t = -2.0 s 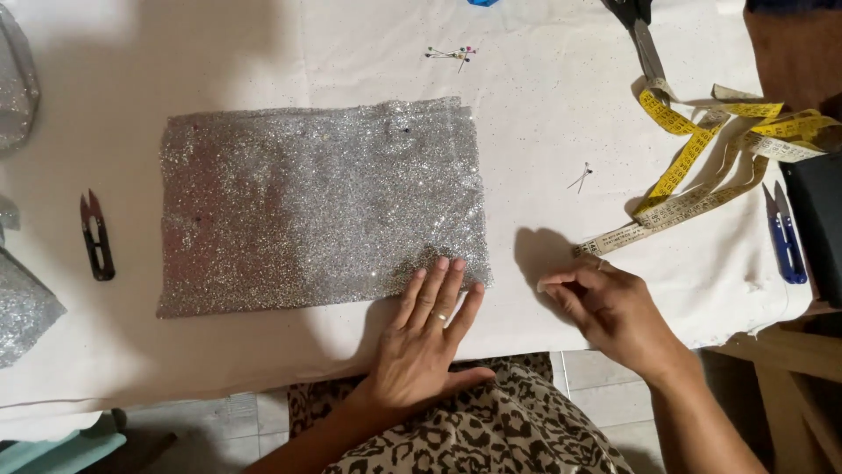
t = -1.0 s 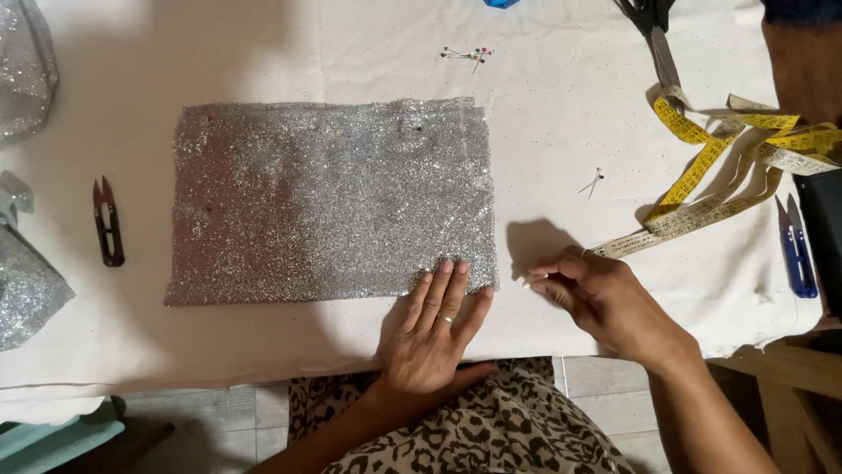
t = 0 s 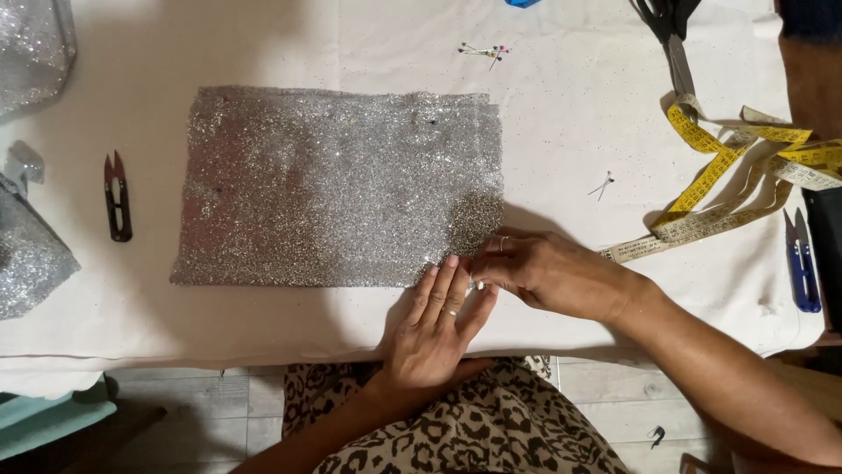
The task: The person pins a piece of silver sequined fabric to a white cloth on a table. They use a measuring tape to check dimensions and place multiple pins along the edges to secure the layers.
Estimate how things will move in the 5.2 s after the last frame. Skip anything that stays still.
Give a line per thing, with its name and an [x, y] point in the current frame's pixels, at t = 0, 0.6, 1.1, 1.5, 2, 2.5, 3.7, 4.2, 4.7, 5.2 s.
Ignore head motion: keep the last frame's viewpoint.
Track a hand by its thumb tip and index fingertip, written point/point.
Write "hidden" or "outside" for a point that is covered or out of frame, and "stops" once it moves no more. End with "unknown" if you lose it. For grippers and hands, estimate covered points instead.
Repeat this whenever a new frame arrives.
small white tailor's chalk: [479, 284] [477, 285] [477, 288] [492, 253] [481, 268] [478, 266] [482, 247] [480, 243] [506, 204] [483, 224]
left hand: [470, 316]/[496, 290] [472, 314]/[495, 292] [483, 328]/[496, 293] [493, 343]/[496, 290] [507, 372]/[496, 288] [465, 313]/[495, 288] [522, 363]/[488, 250] [522, 361]/[487, 250] [526, 349]/[492, 237] [524, 334]/[492, 227]
right hand: [503, 284]/[463, 279] [500, 282]/[466, 276] [500, 286]/[467, 280] [501, 262]/[494, 257] [487, 270]/[471, 264] [485, 270]/[470, 264] [485, 249]/[474, 239] [481, 251]/[472, 241] [516, 211]/[504, 197] [484, 229]/[478, 220]

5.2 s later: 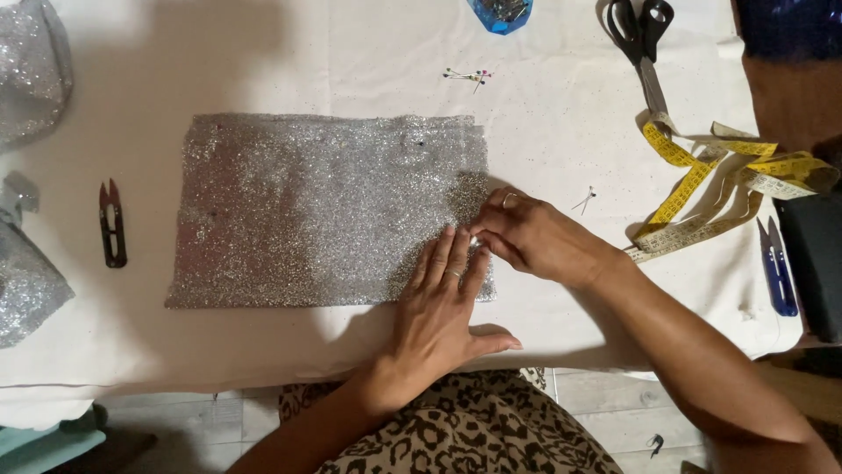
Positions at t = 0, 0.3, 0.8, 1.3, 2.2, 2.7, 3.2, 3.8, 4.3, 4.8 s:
small white tailor's chalk: [475, 241] [474, 242] [506, 187] [480, 221] [478, 218] [495, 200] [488, 205] [603, 120] [588, 131] [482, 221]
left hand: [518, 347]/[483, 243] [519, 345]/[483, 241] [518, 342]/[483, 248] [525, 326]/[484, 232] [525, 314]/[483, 231] [528, 309]/[485, 222] [529, 308]/[484, 223] [455, 281]/[420, 215] [464, 303]/[454, 292] [459, 249]/[474, 217]
right hand: [475, 246]/[469, 237] [476, 243]/[469, 236] [511, 190]/[507, 187] [481, 223]/[484, 221] [477, 218]/[483, 216] [499, 202]/[500, 199] [486, 208]/[488, 207] [612, 122]/[608, 118] [599, 136]/[595, 132] [485, 228]/[476, 213]

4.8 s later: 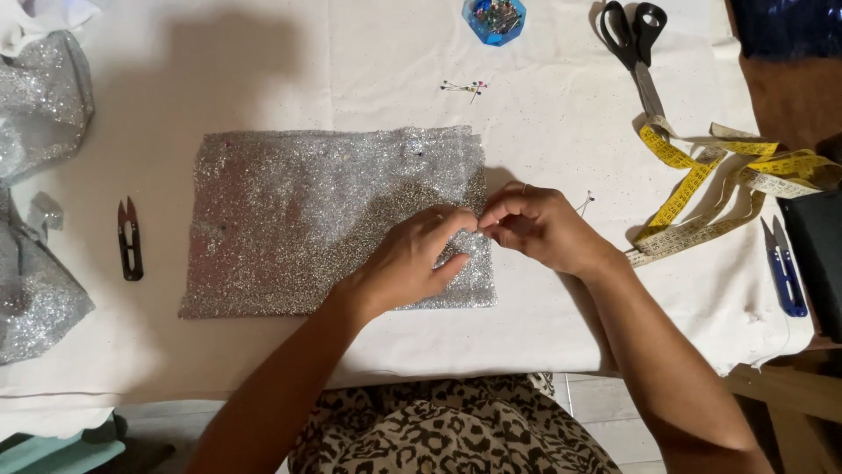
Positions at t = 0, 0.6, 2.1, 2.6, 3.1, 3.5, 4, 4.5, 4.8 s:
small white tailor's chalk: [482, 230] [474, 248] [511, 317] [640, 260] [653, 259] [658, 258] stops
left hand: [460, 258]/[474, 227] [462, 257]/[471, 239] [463, 255]/[478, 237] [471, 297]/[456, 277] [456, 311]/[455, 307] [457, 320]/[466, 307] [456, 317]/[465, 308] [460, 313]/[465, 305] [458, 309]/[464, 303]
right hand: [485, 237]/[475, 223] [485, 252]/[475, 245] [522, 318]/[509, 313] [639, 275]/[652, 266] [651, 270]/[665, 260] [656, 273]/[673, 262] [661, 273]/[678, 265] stops

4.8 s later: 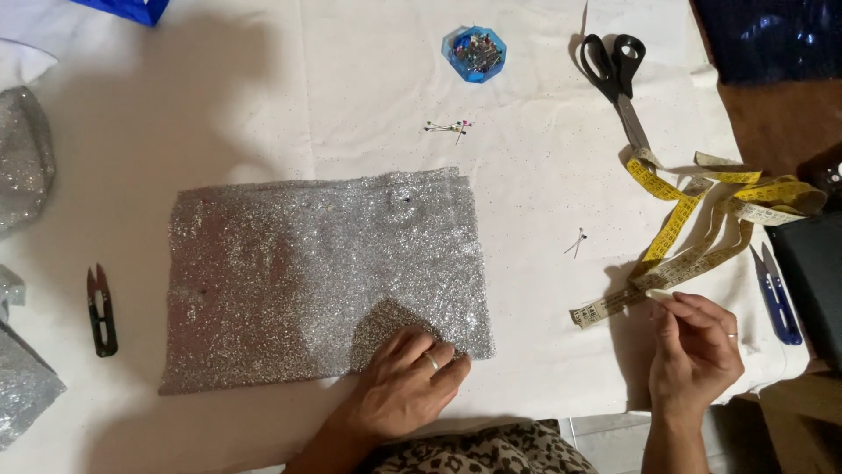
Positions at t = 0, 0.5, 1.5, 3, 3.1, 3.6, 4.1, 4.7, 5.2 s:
small white tailor's chalk: [659, 295] [660, 295] [660, 293] [556, 153] stops
left hand: [455, 363]/[461, 359] [457, 364]/[463, 359] [457, 367]/[463, 359] [424, 200]/[424, 181] [426, 196]/[425, 177] [421, 193]/[424, 179] [419, 191]/[427, 176] [412, 188]/[428, 180] [416, 191]/[427, 183]
right hand: [660, 310]/[676, 300] [661, 309]/[675, 302] [658, 309]/[674, 298] [469, 184]/[467, 164] [466, 186]/[465, 168] [472, 188]/[469, 169] [467, 193]/[463, 175] [469, 191]/[462, 177] [465, 197]/[461, 186]

